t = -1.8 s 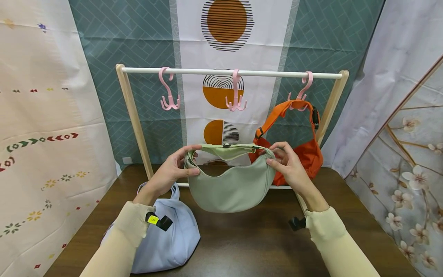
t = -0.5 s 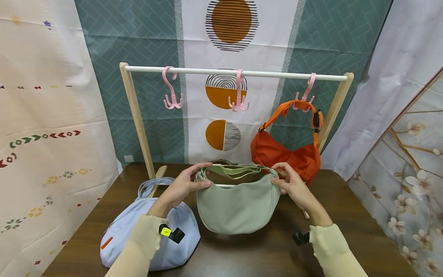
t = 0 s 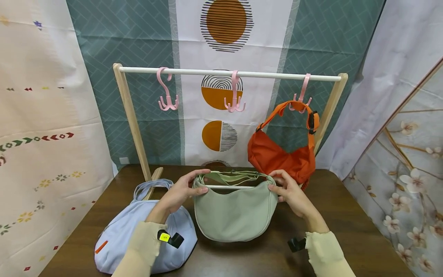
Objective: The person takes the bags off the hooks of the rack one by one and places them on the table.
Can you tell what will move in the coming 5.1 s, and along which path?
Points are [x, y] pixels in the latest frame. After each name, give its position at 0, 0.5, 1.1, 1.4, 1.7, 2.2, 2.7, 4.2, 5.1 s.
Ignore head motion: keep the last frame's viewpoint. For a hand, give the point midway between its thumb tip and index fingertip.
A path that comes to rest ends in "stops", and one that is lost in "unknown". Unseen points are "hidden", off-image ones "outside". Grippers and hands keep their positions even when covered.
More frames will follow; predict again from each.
left hand: [207, 180] [208, 184] [209, 185] [209, 186] [209, 189] [213, 194] [217, 203] [219, 192] [231, 170]
right hand: [267, 181] [265, 186] [261, 190] [260, 191] [259, 193] [258, 197] [247, 212] [259, 191] [295, 157]

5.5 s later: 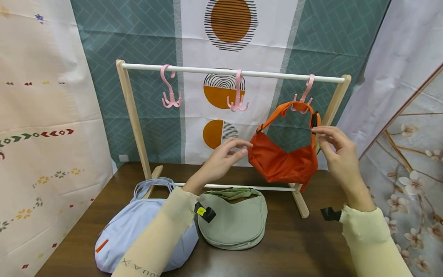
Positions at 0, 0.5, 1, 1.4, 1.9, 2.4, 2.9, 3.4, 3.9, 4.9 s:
left hand: [247, 150] [263, 139] [271, 127] [275, 120] [279, 113] [285, 110] [283, 107] [289, 102] [301, 95] [293, 99]
right hand: [315, 134] [324, 102] [318, 82] [310, 77] [306, 76] [305, 78] [305, 77] [305, 76] [304, 76] [316, 77]

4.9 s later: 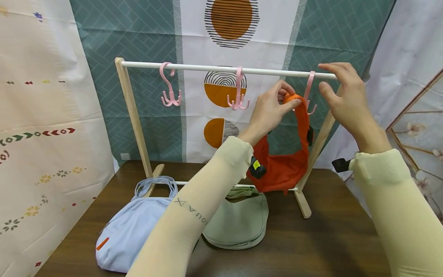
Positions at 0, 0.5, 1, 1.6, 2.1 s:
orange shoulder bag: [281, 169] [277, 169] [275, 170] [286, 171] [296, 166]
left hand: [295, 97] [292, 96] [288, 97] [264, 129] [261, 153]
right hand: [319, 74] [314, 119] [291, 152] [319, 144] [323, 127]

